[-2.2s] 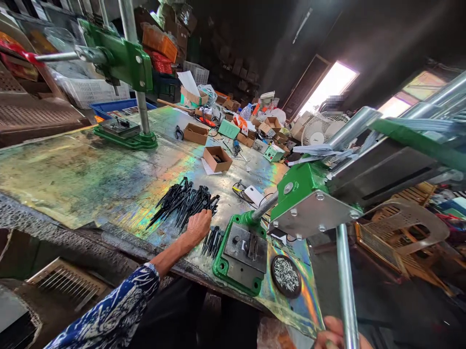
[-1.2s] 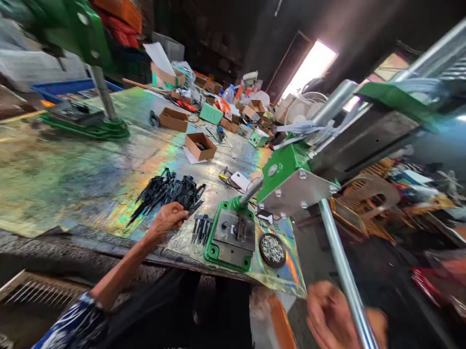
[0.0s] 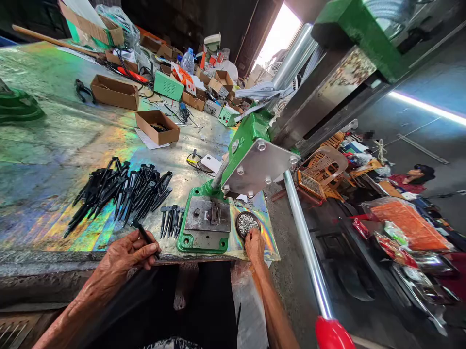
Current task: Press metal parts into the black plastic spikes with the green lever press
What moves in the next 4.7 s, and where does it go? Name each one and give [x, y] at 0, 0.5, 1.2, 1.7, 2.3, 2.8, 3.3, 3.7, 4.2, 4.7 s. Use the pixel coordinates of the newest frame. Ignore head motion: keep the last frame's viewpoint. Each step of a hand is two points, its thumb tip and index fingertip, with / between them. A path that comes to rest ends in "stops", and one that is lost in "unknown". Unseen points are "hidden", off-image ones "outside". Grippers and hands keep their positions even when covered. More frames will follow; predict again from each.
black plastic spike: [146, 238] [155, 236] [163, 236] [182, 235] [174, 235] [170, 235] [189, 220] [205, 202] [208, 205] [210, 205]
small metal pin: hidden hidden [251, 235] [197, 245] [188, 243] [189, 240] [200, 227] hidden hidden hidden
left hand: [159, 246]/[154, 241] [169, 245]/[165, 240] [176, 244]/[173, 242] [189, 233]/[186, 236] [183, 232]/[182, 236] [184, 237]/[186, 238] [199, 221]/[198, 225] [211, 208]/[210, 211] stops
right hand: [246, 231]/[248, 232] [251, 229]/[249, 233] [255, 227]/[254, 232] [201, 247]/[200, 246] [192, 247]/[193, 242] [192, 245]/[194, 240] [203, 233]/[204, 226] [251, 243]/[249, 235] [314, 273]/[300, 257] [321, 270]/[302, 252]

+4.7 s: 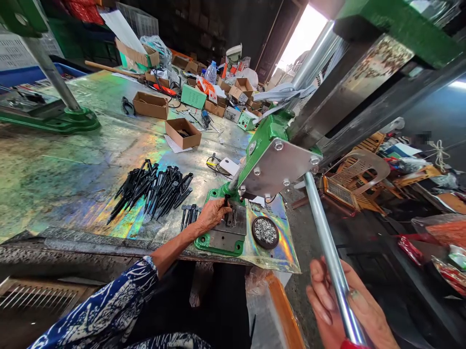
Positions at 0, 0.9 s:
steel press lever with red knob: [332, 260] [308, 253]
right hand: [349, 284]/[325, 262] [309, 287]/[295, 268]

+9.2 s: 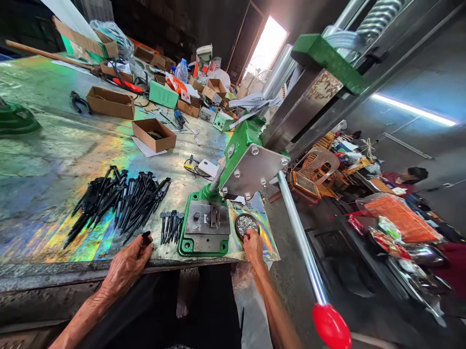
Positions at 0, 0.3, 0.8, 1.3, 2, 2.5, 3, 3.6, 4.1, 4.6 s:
black plastic spike: [146, 239] [146, 240] [147, 241] [143, 240] [178, 240] [176, 241] [177, 243] [184, 224] [205, 209] [208, 208]
small metal pin: hidden hidden hidden hidden [208, 247] [192, 251] [194, 252] [196, 232] hidden hidden
left hand: [152, 245]/[150, 242] [152, 246]/[149, 245] [153, 247]/[150, 245] [151, 246]/[149, 243] [186, 239]/[186, 238] [182, 242]/[184, 240] [182, 244]/[183, 241] [190, 227]/[192, 228] [207, 214]/[208, 216] [211, 211]/[212, 212]

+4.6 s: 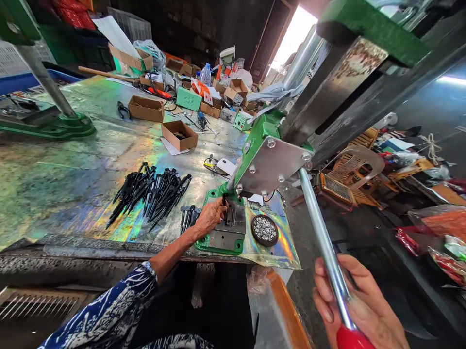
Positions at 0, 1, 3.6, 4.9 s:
black plastic spike: [224, 205] [232, 206] [225, 216] hidden
steel press lever with red knob: [325, 248] [307, 242] hidden hidden
left hand: [227, 208]/[227, 209] [224, 215]/[234, 210] [220, 215]/[223, 211] [152, 227]/[154, 225]
right hand: [343, 284]/[339, 262] [298, 279]/[289, 254] unknown

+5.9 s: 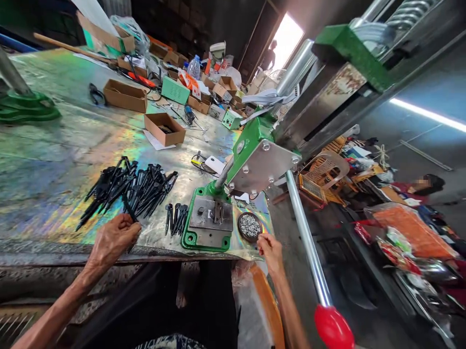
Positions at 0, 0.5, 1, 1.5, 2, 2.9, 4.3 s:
black plastic spike: hidden [135, 221] [142, 227] [158, 228] [179, 232] [180, 239] [186, 232]
small metal pin: hidden hidden hidden hidden [209, 237] [197, 243] [199, 238]
right hand: [259, 233]/[258, 238] [250, 233]/[251, 234] [251, 231]/[252, 233] [250, 227]/[251, 233] [215, 235]/[217, 236] [201, 239]/[202, 247] [202, 237]/[203, 244]

